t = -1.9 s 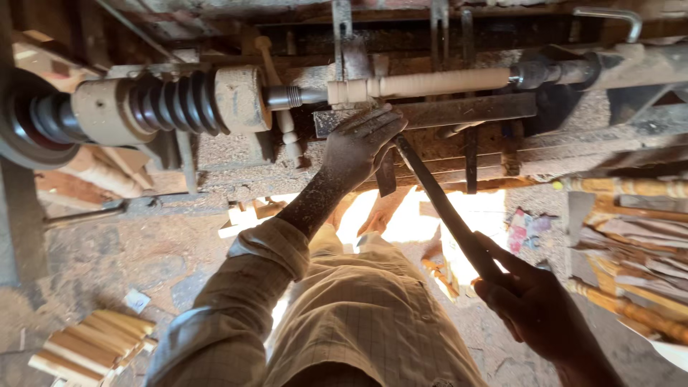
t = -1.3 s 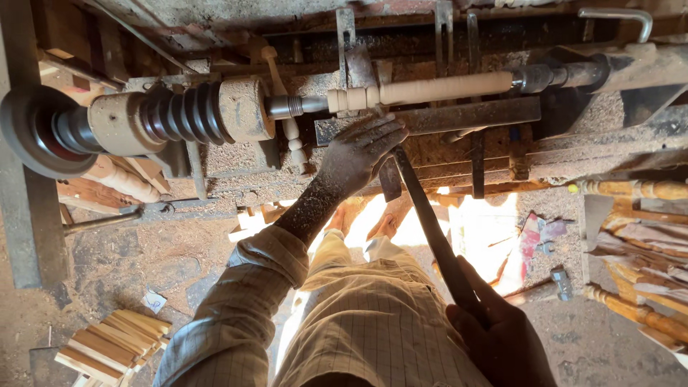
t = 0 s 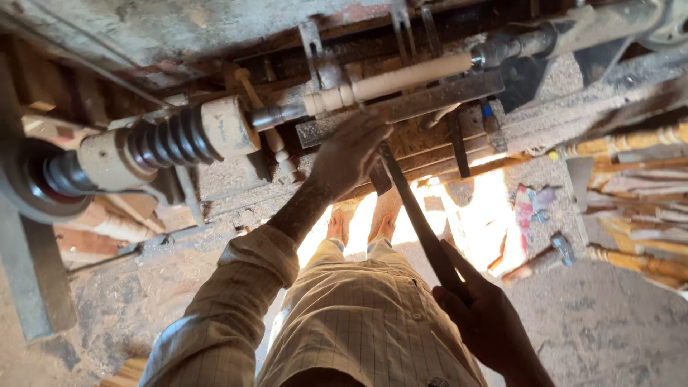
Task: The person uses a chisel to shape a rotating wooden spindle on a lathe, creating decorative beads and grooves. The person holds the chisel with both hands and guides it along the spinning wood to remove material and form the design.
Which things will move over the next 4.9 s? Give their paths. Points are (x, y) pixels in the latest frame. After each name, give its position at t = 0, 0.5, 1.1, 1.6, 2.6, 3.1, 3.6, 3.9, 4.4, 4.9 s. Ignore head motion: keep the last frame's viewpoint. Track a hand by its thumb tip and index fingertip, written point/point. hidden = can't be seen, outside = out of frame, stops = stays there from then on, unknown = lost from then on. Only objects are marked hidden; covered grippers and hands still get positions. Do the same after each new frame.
long metal turning chisel: (414, 212) (453, 204) (511, 207) (503, 193) (554, 180) (528, 188) (512, 198) (478, 197) (479, 182) (480, 174)
finished pale wooden sample spindle: (269, 131) (269, 131) (272, 127) (311, 185) (403, 74) (398, 77) (395, 80) (397, 81) (399, 79) (401, 75)
left hand: (382, 151)/(388, 128) (413, 153)/(418, 123) (298, 135)/(264, 118) (312, 197)/(291, 182) (371, 104)/(386, 67) (384, 99)/(389, 70) (383, 110)/(391, 74) (377, 118)/(388, 76) (384, 110)/(395, 77) (390, 100)/(398, 70)
right hand: (433, 286)/(448, 243) (489, 276)/(494, 241) (561, 293)/(563, 267) (549, 280)/(550, 251) (570, 275)/(572, 242) (560, 279)/(566, 248) (544, 281)/(551, 250) (520, 284)/(529, 254) (520, 267)/(525, 234) (518, 254)/(522, 225)

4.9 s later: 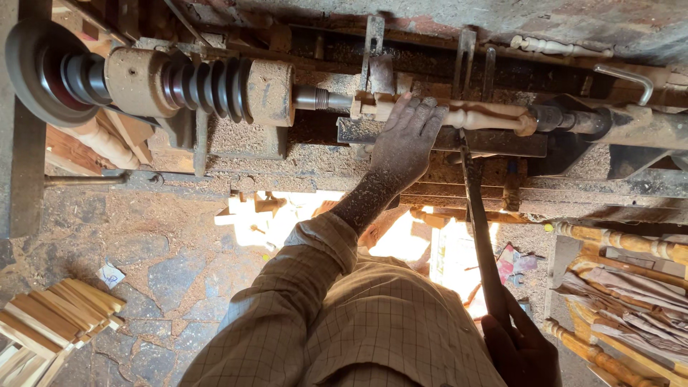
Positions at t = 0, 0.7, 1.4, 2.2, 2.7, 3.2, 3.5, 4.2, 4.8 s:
long metal turning chisel: (480, 231) (483, 232) (465, 234) (454, 237) (464, 241) (452, 238) (445, 240) (465, 237) (472, 243)
finished pale wooden sample spindle: (445, 114) (447, 112) (350, 206) (317, 142) stops
left hand: (423, 131)/(441, 106) (423, 131)/(445, 104) (317, 224)/(320, 210) (328, 158)/(323, 138) (443, 170)/(468, 159) (447, 164)/(467, 157) (442, 165)/(466, 159) (452, 167)/(467, 158) (457, 172)/(475, 159)
right hand: (490, 320)/(501, 293) (492, 320)/(501, 289) (464, 311)/(482, 288) (450, 319)/(472, 291) (465, 326)/(484, 298) (447, 328)/(471, 301) (430, 329)/(455, 303) (466, 325)/(487, 298) (474, 329)/(493, 301)

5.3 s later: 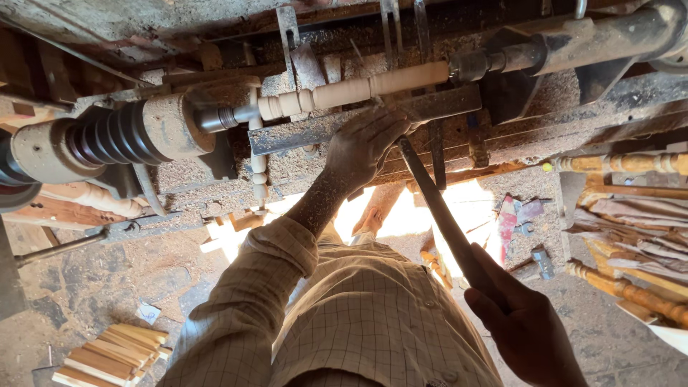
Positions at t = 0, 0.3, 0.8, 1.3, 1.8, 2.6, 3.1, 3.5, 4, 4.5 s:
long metal turning chisel: (434, 201) (435, 197) (438, 196) (437, 197) (430, 208) (380, 221) (375, 218) (376, 215) (402, 219) (419, 206)
left hand: (402, 136)/(408, 123) (402, 135)/(409, 123) (403, 135)/(409, 123) (400, 135)/(410, 120) (399, 143)/(404, 123) (372, 150)/(383, 130) (370, 146)/(383, 127) (366, 139)/(386, 124) (391, 149)/(399, 135) (391, 142)/(397, 123)
right hand: (467, 289)/(478, 248) (471, 291)/(481, 253) (476, 286)/(487, 248) (473, 285)/(483, 247) (458, 293)/(460, 251) (373, 310)/(400, 268) (362, 304)/(394, 264) (361, 303)/(393, 264) (408, 309)/(426, 265) (442, 284)/(451, 243)

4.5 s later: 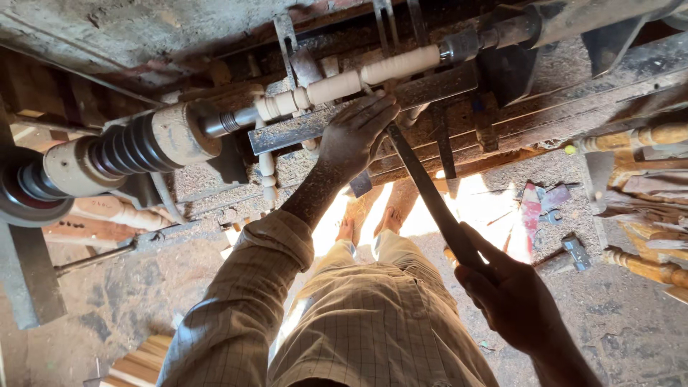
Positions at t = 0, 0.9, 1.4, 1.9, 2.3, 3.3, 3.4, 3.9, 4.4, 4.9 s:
long metal turning chisel: (427, 191) (391, 205) (383, 205) (390, 211) (445, 186) (450, 192) (462, 169) (410, 196) (381, 209) (392, 208)
left hand: (394, 130)/(397, 111) (373, 135)/(387, 113) (374, 139)/(386, 116) (374, 140)/(381, 122) (383, 123)/(386, 113) (384, 128)/(384, 116) (386, 123)/(384, 111) (367, 126)/(379, 118) stops
right hand: (455, 268)/(463, 228) (398, 294)/(423, 247) (375, 293)/(407, 256) (390, 300)/(423, 255) (506, 279)/(506, 231) (506, 279)/(510, 234) (555, 250)/(547, 202) (448, 298)/(467, 257) (372, 307)/(411, 268) (392, 307)/(428, 261)

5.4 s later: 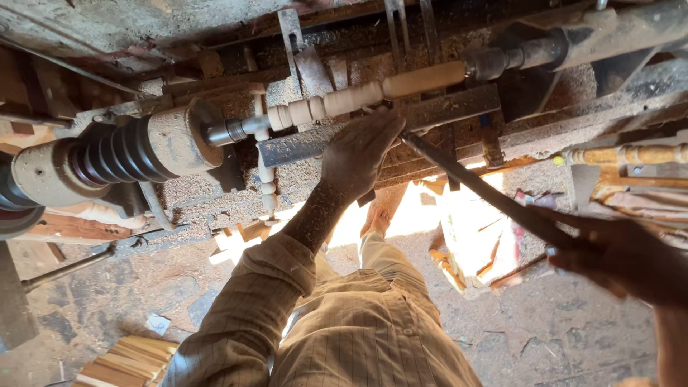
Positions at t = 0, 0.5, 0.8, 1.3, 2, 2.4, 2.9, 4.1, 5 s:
long metal turning chisel: (478, 187) (401, 222) (392, 227) (389, 227) (393, 227) (393, 222) (402, 222) (390, 234) (430, 220)
left hand: (395, 134)/(402, 122) (378, 149)/(400, 132) (385, 150)/(404, 133) (390, 146)/(404, 133) (393, 146)/(404, 135) (386, 138)/(405, 128) (390, 141)/(406, 123) (380, 149)/(395, 139) (391, 143)/(398, 128)
right hand: (541, 256)/(534, 225) (400, 330)/(432, 289) (375, 326)/(414, 286) (371, 327)/(409, 280) (376, 329)/(416, 283) (375, 323)/(414, 280) (391, 317)/(428, 270) (391, 331)/(416, 283) (466, 313)/(472, 271)

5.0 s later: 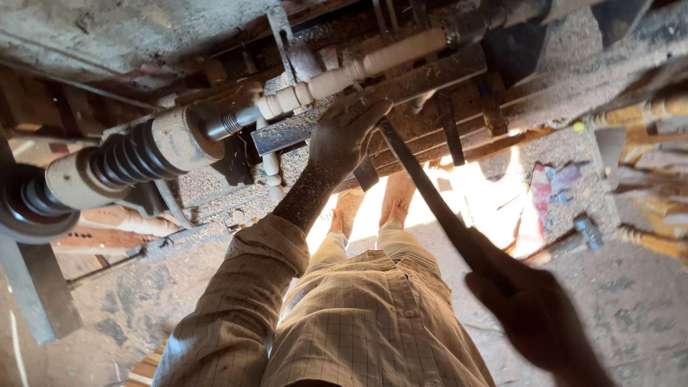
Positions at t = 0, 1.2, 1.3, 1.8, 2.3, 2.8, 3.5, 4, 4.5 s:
long metal turning chisel: (428, 191) (483, 134) (482, 132) (407, 201) (417, 199) (486, 139) (412, 198) (472, 169) (435, 164)
left hand: (384, 120)/(388, 104) (396, 115)/(389, 99) (395, 121)/(387, 102) (378, 126)/(394, 105) (386, 117)/(400, 102) (394, 112)/(393, 95) (380, 119)/(394, 103) (400, 113)/(403, 99) (362, 128)/(366, 104)
right hand: (471, 280)/(475, 238) (591, 182)/(575, 159) (583, 180)/(563, 160) (417, 297)/(448, 261) (427, 295)/(457, 257) (589, 197)/(583, 174) (432, 296)/(456, 250) (539, 251)/(543, 211) (508, 236)/(513, 197)

